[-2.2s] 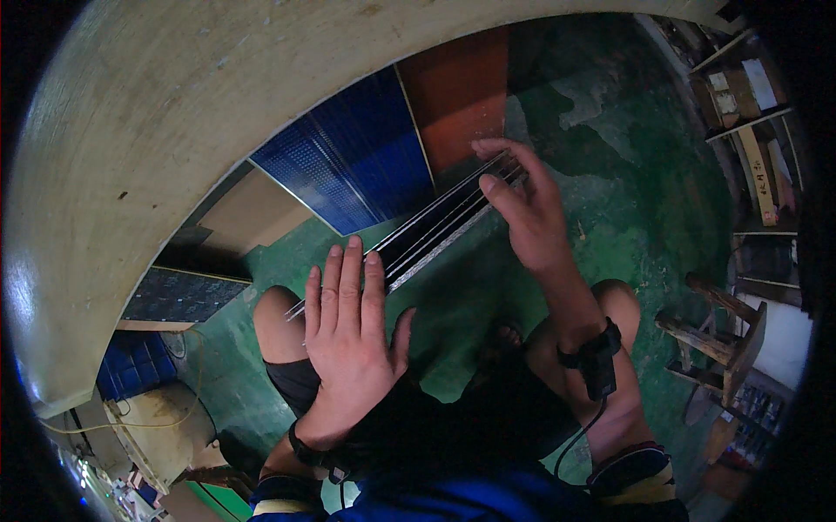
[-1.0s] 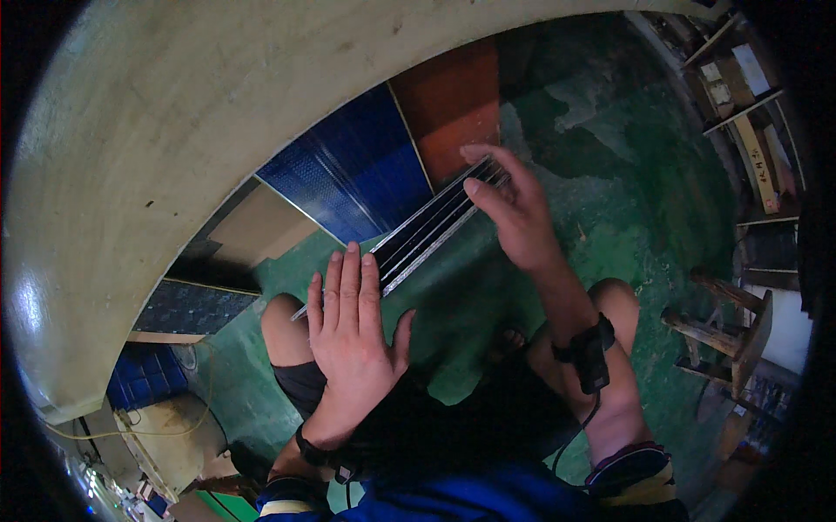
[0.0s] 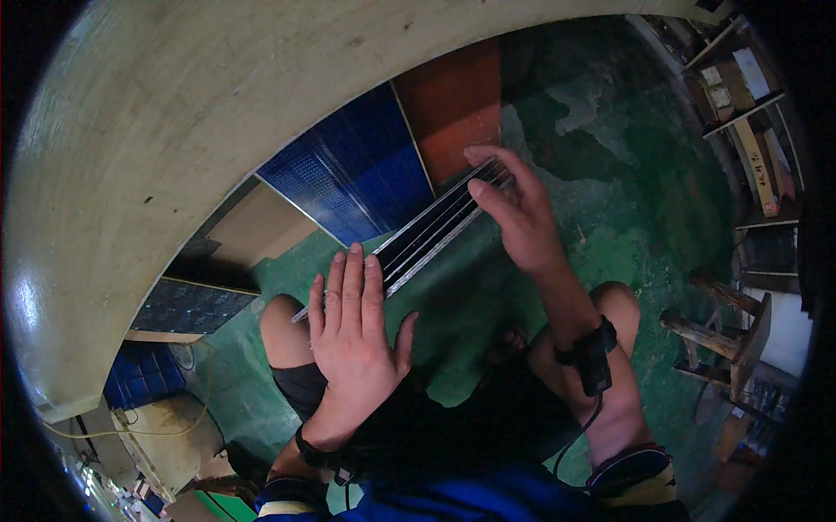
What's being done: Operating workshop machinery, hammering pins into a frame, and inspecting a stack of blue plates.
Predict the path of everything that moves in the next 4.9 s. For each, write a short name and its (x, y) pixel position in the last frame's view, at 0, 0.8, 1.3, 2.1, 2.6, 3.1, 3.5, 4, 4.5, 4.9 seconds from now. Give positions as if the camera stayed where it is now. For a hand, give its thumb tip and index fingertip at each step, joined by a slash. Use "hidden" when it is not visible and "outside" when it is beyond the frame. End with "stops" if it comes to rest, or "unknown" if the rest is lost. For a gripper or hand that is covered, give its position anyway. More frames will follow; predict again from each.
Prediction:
stack of blue plates: (418, 240) (415, 241) (391, 256) (403, 254) (404, 253) (420, 252) (422, 257) stops
blue plate with pale edges: (354, 168) (354, 168) (354, 168) (364, 205) (386, 244) hidden hidden hidden hidden hidden
left hand: (403, 319)/(371, 256) (403, 319)/(369, 252) (252, 186)/(230, 173) (292, 250)/(292, 259) (332, 335)/(308, 292) (391, 352)/(352, 290) (390, 351)/(355, 296) (384, 350)/(365, 304) (388, 349)/(368, 304) unknown
right hand: (472, 185)/(475, 155) (472, 187)/(481, 152) (467, 180)/(476, 148) (455, 169)/(476, 155) (462, 171)/(481, 151) (474, 183)/(485, 159) (481, 187)/(490, 164) stops

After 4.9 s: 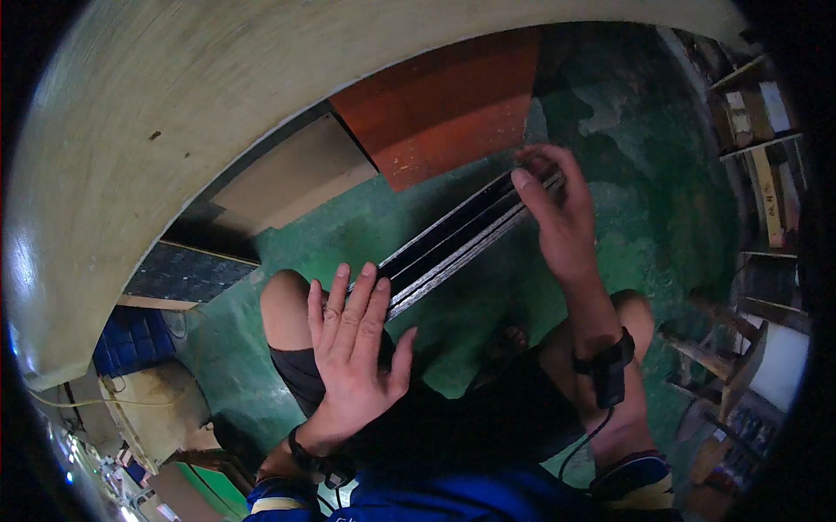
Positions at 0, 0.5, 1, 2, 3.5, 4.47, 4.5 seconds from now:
stack of blue plates: (452, 241) (447, 237) (446, 235) (436, 256) (447, 228) stops
blue plate with pale edges: hidden hidden hidden (419, 192) (375, 137) stops
right hand: (516, 176)/(526, 154) (510, 171)/(522, 151) (509, 172)/(522, 150) (507, 172)/(523, 151) (503, 164)/(512, 137) stops

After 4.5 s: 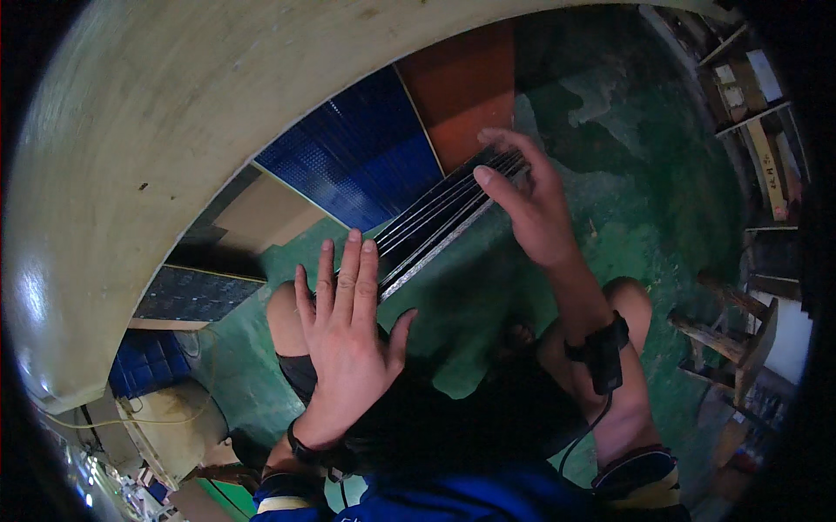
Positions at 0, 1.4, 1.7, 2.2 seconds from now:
left hand: (400, 316)/(371, 240) (403, 324)/(376, 253) (409, 327)/(396, 254) (404, 322)/(394, 254)

